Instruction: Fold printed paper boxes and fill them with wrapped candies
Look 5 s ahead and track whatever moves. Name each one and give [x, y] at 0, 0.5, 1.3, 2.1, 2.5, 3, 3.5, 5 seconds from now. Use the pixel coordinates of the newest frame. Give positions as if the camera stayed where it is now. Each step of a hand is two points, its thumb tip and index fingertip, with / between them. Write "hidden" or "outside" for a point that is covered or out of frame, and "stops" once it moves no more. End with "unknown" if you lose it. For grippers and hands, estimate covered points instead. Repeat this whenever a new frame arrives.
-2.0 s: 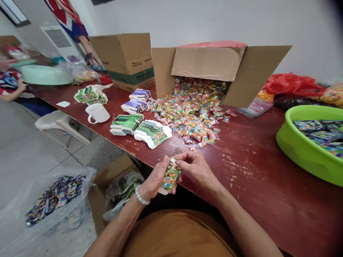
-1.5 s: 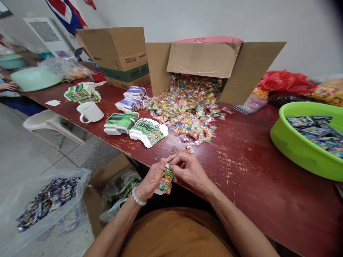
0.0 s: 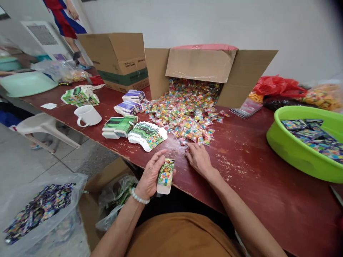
green printed paper box: [166, 175] [160, 159] [174, 177] [167, 179] [165, 181] [145, 174] hidden hidden
green printed paper box: [148, 134] [148, 134] [148, 134] [148, 134] [148, 134] [148, 134] [148, 134] [162, 173]
colorful wrapped candy: [188, 150] [173, 167] hidden hidden hidden hidden hidden hidden
left hand: [167, 157]/[166, 150] [157, 151]/[154, 145] [181, 183]/[182, 162] [163, 155]/[177, 158] [164, 157]/[179, 164] [144, 155]/[153, 155] [128, 162]/[129, 158] [167, 183]/[175, 183]
right hand: [187, 152]/[185, 144] [177, 161]/[181, 161] [179, 162]/[179, 165] [174, 169]/[170, 172] [169, 167]/[167, 171] [149, 188]/[146, 160] [165, 172]/[166, 153] [162, 163]/[158, 155]

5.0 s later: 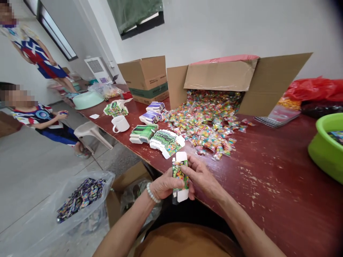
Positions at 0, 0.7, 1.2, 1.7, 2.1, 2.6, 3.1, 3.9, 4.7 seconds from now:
green printed paper box: [180, 176] [177, 164] [179, 174] [179, 183] [177, 183] [180, 186] [178, 188] [171, 214] [181, 179]
left hand: [184, 185]/[192, 187] [188, 174]/[187, 171] [181, 171]/[178, 162] [181, 171]/[183, 170] [177, 168]/[179, 163] [180, 166]/[193, 168] [176, 166]/[189, 166] [170, 218]/[175, 206] [185, 173]/[189, 170]
right hand: [180, 166]/[177, 159] [179, 162]/[178, 161] [181, 166]/[182, 160] [184, 165]/[185, 167] [186, 166]/[182, 170] [181, 169]/[183, 173] [182, 173]/[177, 176] [215, 143]/[212, 144] [194, 159]/[190, 162]

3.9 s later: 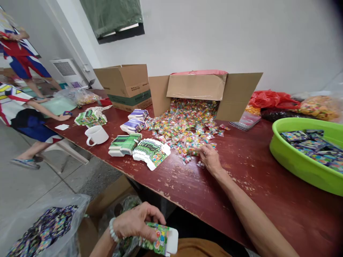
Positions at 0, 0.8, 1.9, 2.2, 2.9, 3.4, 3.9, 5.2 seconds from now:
green printed paper box: [159, 239] [169, 195] [165, 199] [170, 200] hidden hidden hidden hidden
green printed paper box: [153, 152] [153, 152] [153, 152] [153, 152] [153, 152] [153, 152] [152, 150] [171, 198]
left hand: [159, 243]/[164, 226] [172, 187]/[176, 183] [164, 176]/[176, 174] [170, 180]/[176, 180] [118, 195]/[120, 191] [161, 163]/[155, 157] [159, 162]/[154, 158] [180, 223]/[186, 208]
right hand: [199, 150]/[197, 151] [180, 171]/[177, 175] [172, 185]/[170, 187] [170, 214]/[169, 189] [170, 196]/[173, 175] [173, 196]/[169, 185] [172, 196]/[168, 187] [169, 192]/[171, 171]

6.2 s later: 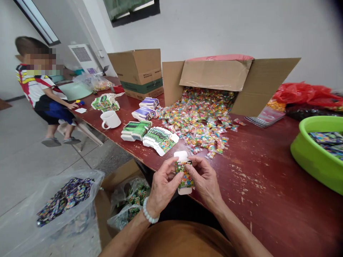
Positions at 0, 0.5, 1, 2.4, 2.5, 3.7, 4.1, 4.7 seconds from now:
green printed paper box: [184, 173] [179, 185] [177, 183] [181, 170] [180, 167] [185, 177] [183, 182] [180, 179]
left hand: [184, 173]/[180, 160] [181, 169]/[176, 164] [173, 160]/[186, 160] [181, 157]/[182, 153] [182, 158]/[180, 153] [190, 182]/[192, 166] [184, 165]/[190, 169] [176, 158]/[190, 161]
right hand: [187, 165]/[187, 161] [183, 167]/[184, 169] [179, 169]/[182, 170] [193, 160]/[191, 150] [203, 157]/[203, 147] [196, 161]/[191, 160] [188, 169]/[186, 168] [182, 166]/[181, 168]

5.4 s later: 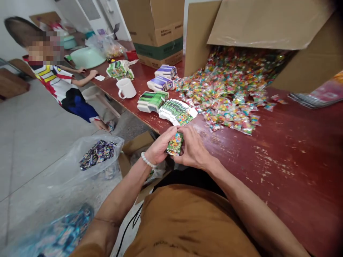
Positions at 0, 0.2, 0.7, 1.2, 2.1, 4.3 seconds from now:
green printed paper box: [175, 143] [152, 146] hidden hidden hidden hidden
green printed paper box: [178, 112] [178, 112] [178, 112] [180, 110] [194, 135] [206, 149]
left hand: [180, 127]/[185, 128] [157, 138]/[158, 134] [184, 123]/[178, 116] [184, 121]/[178, 116] [197, 145]/[201, 144] [200, 157]/[197, 147]
right hand: [174, 154]/[174, 132] [174, 155]/[180, 126] [188, 149]/[187, 140] [192, 145]/[190, 137] [193, 129]/[189, 122] [207, 165]/[194, 130]

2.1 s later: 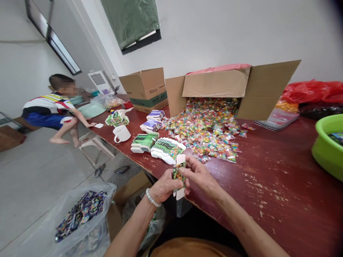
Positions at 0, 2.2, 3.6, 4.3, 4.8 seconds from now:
green printed paper box: [180, 176] [192, 188] [185, 188] stops
left hand: [184, 184]/[190, 182] [192, 197]/[189, 185] [184, 174]/[185, 170] [182, 175]/[182, 163] [183, 186]/[189, 171]
right hand: [179, 169]/[176, 161] [194, 207]/[180, 169] [188, 168]/[190, 174] [187, 171]/[188, 175] [185, 174]/[186, 177]

